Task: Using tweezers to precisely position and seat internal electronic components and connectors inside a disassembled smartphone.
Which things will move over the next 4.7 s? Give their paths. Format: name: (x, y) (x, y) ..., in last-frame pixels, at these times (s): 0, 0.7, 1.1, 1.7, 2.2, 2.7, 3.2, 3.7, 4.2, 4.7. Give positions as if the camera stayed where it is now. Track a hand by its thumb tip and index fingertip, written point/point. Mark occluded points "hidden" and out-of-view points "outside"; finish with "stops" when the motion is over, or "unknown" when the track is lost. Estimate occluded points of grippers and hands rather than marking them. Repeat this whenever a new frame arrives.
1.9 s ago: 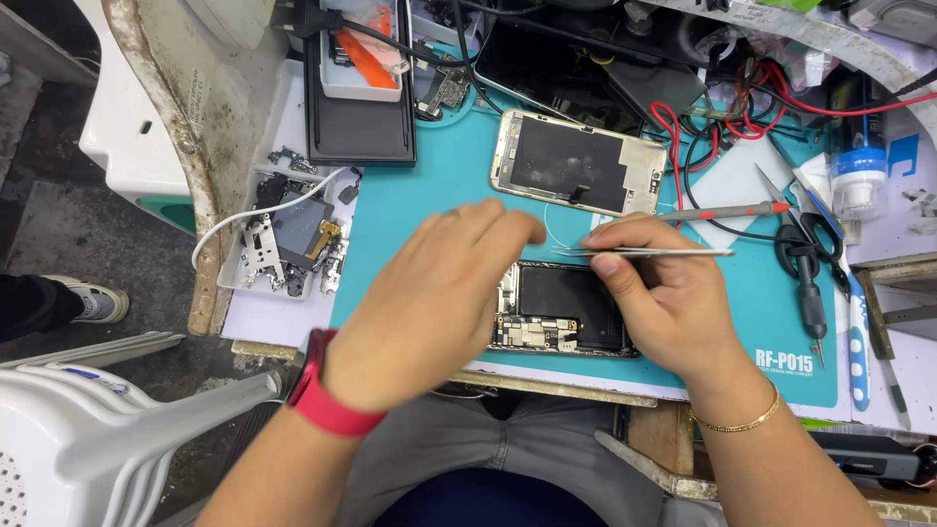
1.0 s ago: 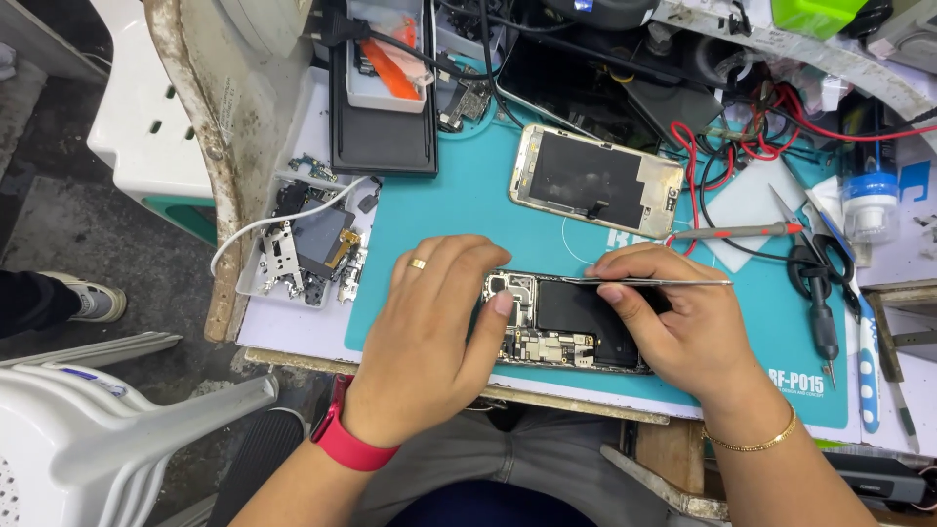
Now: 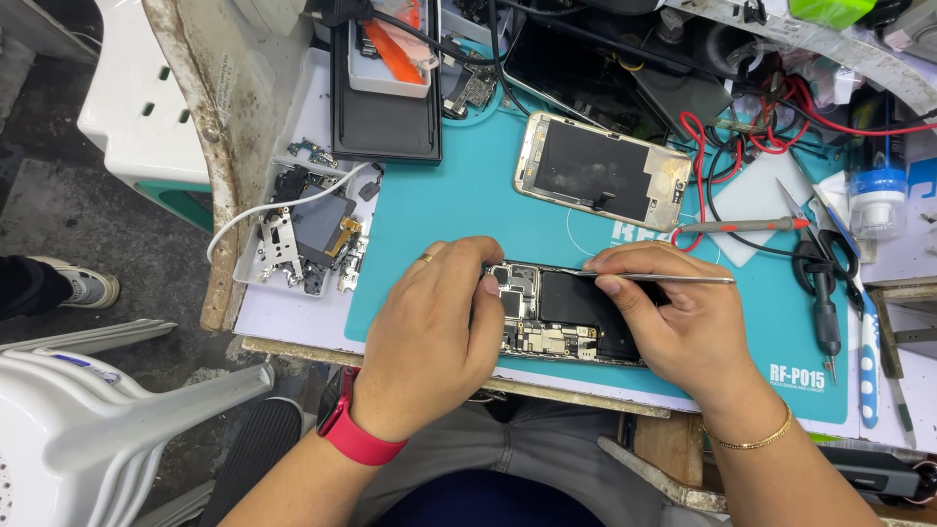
metal tweezers: (653, 277) (658, 275) (654, 276) (655, 276) (654, 278) (666, 271) (672, 272) (665, 270) (670, 262) (651, 272)
left hand: (483, 282)/(496, 265) (482, 286)/(497, 264) (485, 288)/(498, 263) (477, 287)/(496, 260) (485, 288)/(498, 255) (484, 289)/(499, 255) (486, 289)/(500, 259) (549, 262)/(583, 249) (540, 256)/(577, 233) (542, 250)/(573, 229)
right hand: (604, 273)/(595, 275) (608, 273)/(601, 273) (605, 273)/(597, 274) (607, 278)/(601, 271) (605, 274)/(597, 275) (616, 270)/(606, 268) (621, 272)/(611, 271) (619, 272)/(608, 268) (623, 267)/(614, 258) (607, 275)/(598, 269)

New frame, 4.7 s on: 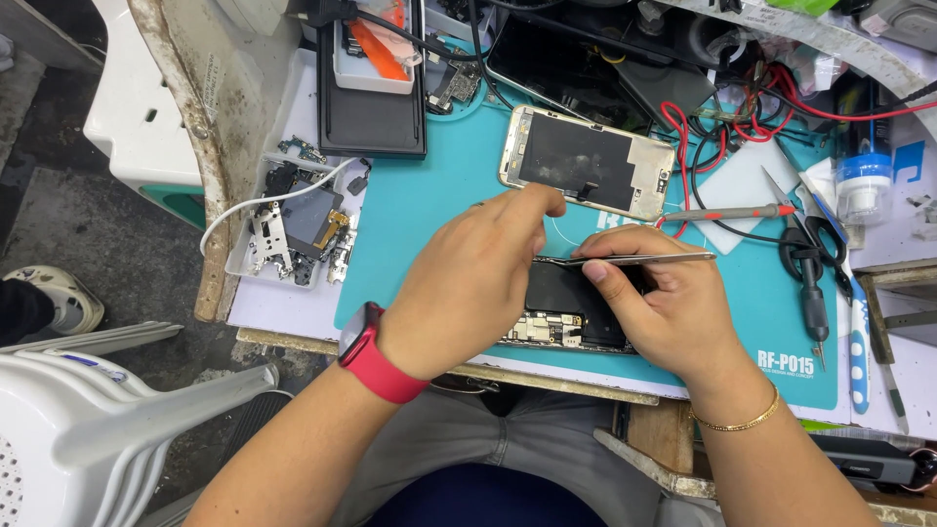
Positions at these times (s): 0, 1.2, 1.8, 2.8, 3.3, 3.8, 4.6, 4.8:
left hand: (524, 237)/(553, 217) (464, 266)/(470, 228) (466, 270)/(476, 233) (460, 273)/(475, 239) (465, 274)/(474, 242) stops

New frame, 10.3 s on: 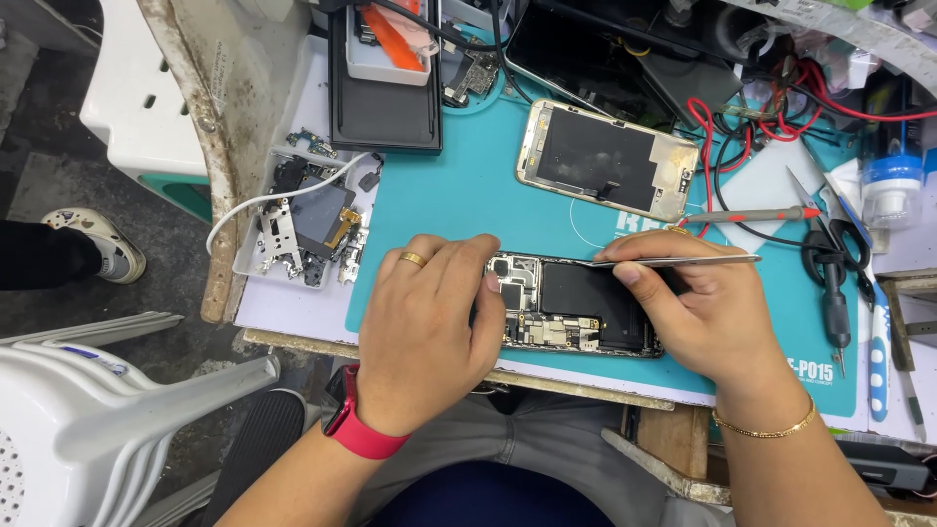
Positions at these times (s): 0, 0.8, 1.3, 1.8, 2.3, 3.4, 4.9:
metal tweezers: (672, 261) (672, 261) (662, 330) (671, 322) (666, 270) (656, 272) (658, 268)
left hand: (484, 278)/(493, 248) (485, 279)/(494, 249) (538, 318)/(550, 292) (517, 317)/(535, 283) (581, 466)/(607, 455) (560, 357)/(535, 249) (558, 356)/(534, 250)
right hand: (623, 263)/(612, 259) (620, 265)/(607, 258) (605, 339)/(595, 318) (610, 328)/(603, 312) (619, 267)/(609, 259) (607, 268)/(597, 269) (608, 266)/(597, 266)

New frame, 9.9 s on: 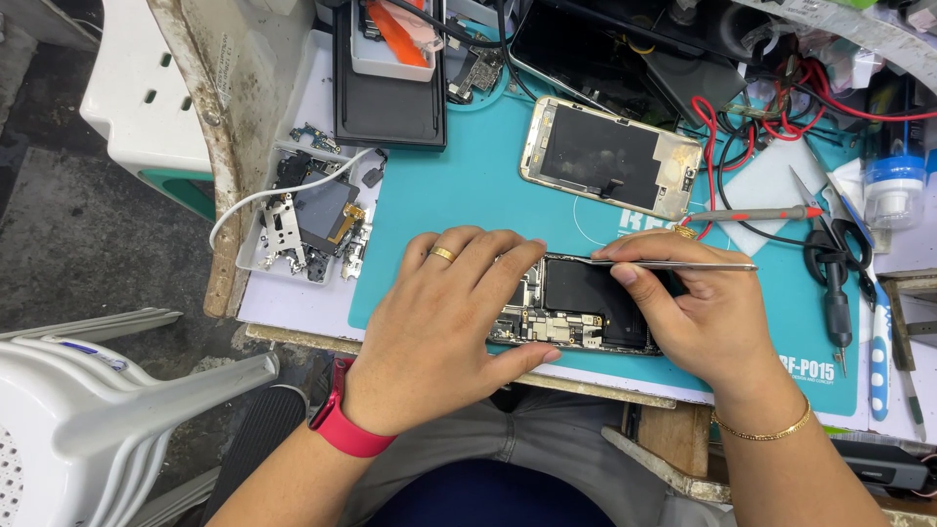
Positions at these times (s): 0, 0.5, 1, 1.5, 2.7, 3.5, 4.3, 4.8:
metal tweezers: (669, 265) (666, 269) (656, 267) (664, 263) (662, 269) (656, 271) (715, 246) (723, 240)
left hand: (563, 354)/(538, 250) (564, 352)/(538, 248) (565, 350)/(537, 249) (563, 351)/(537, 249) (565, 352)/(535, 250) (565, 351)/(537, 247) (558, 359)/(544, 253) (545, 346)/(548, 255)
right hand: (619, 263)/(609, 261) (617, 262)/(603, 265) (610, 264)/(600, 261) (617, 263)/(605, 257) (613, 264)/(604, 262) (611, 265)/(601, 264) (659, 239)/(645, 233) (667, 248)/(669, 242)

